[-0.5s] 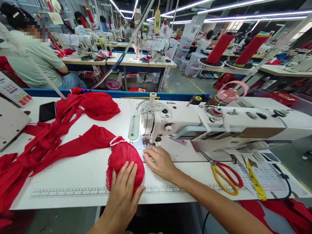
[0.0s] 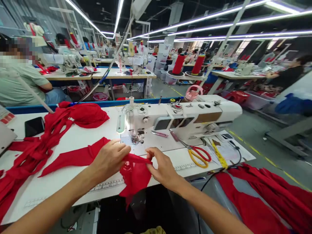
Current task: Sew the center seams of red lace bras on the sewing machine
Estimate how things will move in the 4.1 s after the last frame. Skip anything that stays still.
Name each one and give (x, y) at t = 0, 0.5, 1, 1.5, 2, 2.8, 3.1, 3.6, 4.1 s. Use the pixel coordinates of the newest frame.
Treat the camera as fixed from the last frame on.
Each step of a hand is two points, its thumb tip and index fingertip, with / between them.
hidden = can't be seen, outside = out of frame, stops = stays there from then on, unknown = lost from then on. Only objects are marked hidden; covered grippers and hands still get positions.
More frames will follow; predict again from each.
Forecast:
red lace bra: (130, 168) (149, 197) (164, 185) (170, 193) (166, 204) (167, 197) (148, 185) (141, 171) (141, 164)
left hand: (120, 155)/(125, 158) (157, 193)/(148, 190) (153, 179)/(155, 179) (172, 189)/(168, 192) (164, 200)/(151, 199) (126, 195)/(126, 192) (114, 181)/(112, 182) (110, 158)/(107, 160) (136, 169)/(141, 164)
right hand: (150, 161)/(144, 154) (174, 186)/(167, 185) (183, 193)/(180, 184) (196, 200)/(194, 198) (214, 217)/(209, 209) (209, 180)/(212, 183) (178, 158)/(180, 160) (167, 149)/(167, 151) (148, 166)/(142, 162)

